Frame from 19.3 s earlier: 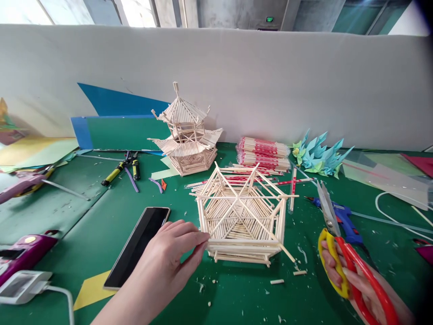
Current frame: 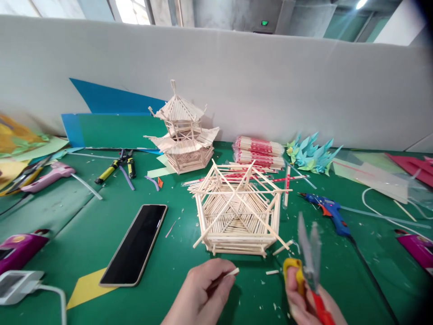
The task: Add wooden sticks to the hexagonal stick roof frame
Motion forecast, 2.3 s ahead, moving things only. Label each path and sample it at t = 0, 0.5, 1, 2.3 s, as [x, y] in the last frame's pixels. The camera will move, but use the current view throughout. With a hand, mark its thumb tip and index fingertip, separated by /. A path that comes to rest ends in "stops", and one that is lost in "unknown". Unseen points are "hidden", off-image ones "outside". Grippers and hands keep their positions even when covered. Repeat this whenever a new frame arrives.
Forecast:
short wooden stick: [229, 274] [239, 273] [235, 269] [184, 249]
left hand: [234, 274]/[239, 281] [239, 274]/[247, 276] [227, 275]/[235, 267] [186, 251]/[190, 238]

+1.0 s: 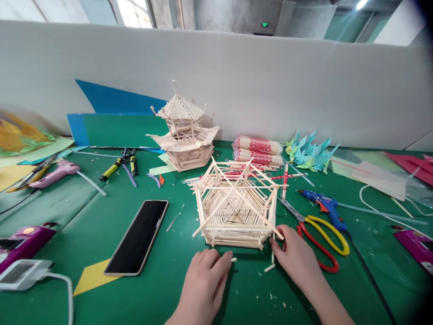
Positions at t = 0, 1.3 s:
short wooden stick: [232, 260] [184, 240]
left hand: [224, 265]/[232, 258] [186, 241]/[190, 230]
right hand: [274, 239]/[274, 236] [287, 237]/[286, 236]

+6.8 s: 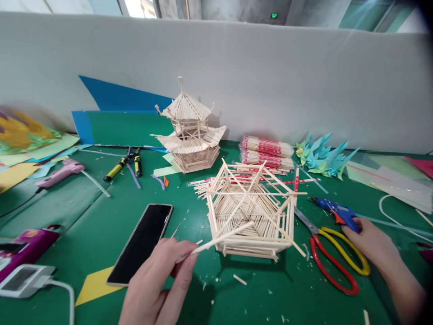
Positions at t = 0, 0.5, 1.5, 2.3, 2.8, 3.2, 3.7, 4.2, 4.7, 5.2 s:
long wooden stick: [222, 238] [269, 295] [240, 236] [247, 232] [260, 232] [261, 232] [259, 234] [253, 237] [254, 236] [256, 235]
left hand: [191, 259]/[196, 254] [261, 297]/[257, 313] [224, 272]/[233, 264] [232, 231]/[238, 234] [233, 229]/[238, 236] [232, 229]/[238, 236] [231, 234]/[235, 239] [222, 233]/[233, 236] [225, 231]/[232, 237] [225, 231]/[232, 236]
right hand: [346, 217]/[350, 222] [310, 292]/[297, 276] [255, 235]/[263, 248] [258, 225]/[264, 241] [297, 240]/[287, 230] [296, 248]/[285, 237] [289, 239]/[284, 242] [287, 244]/[282, 246] [290, 240]/[279, 241] [290, 242]/[281, 241]

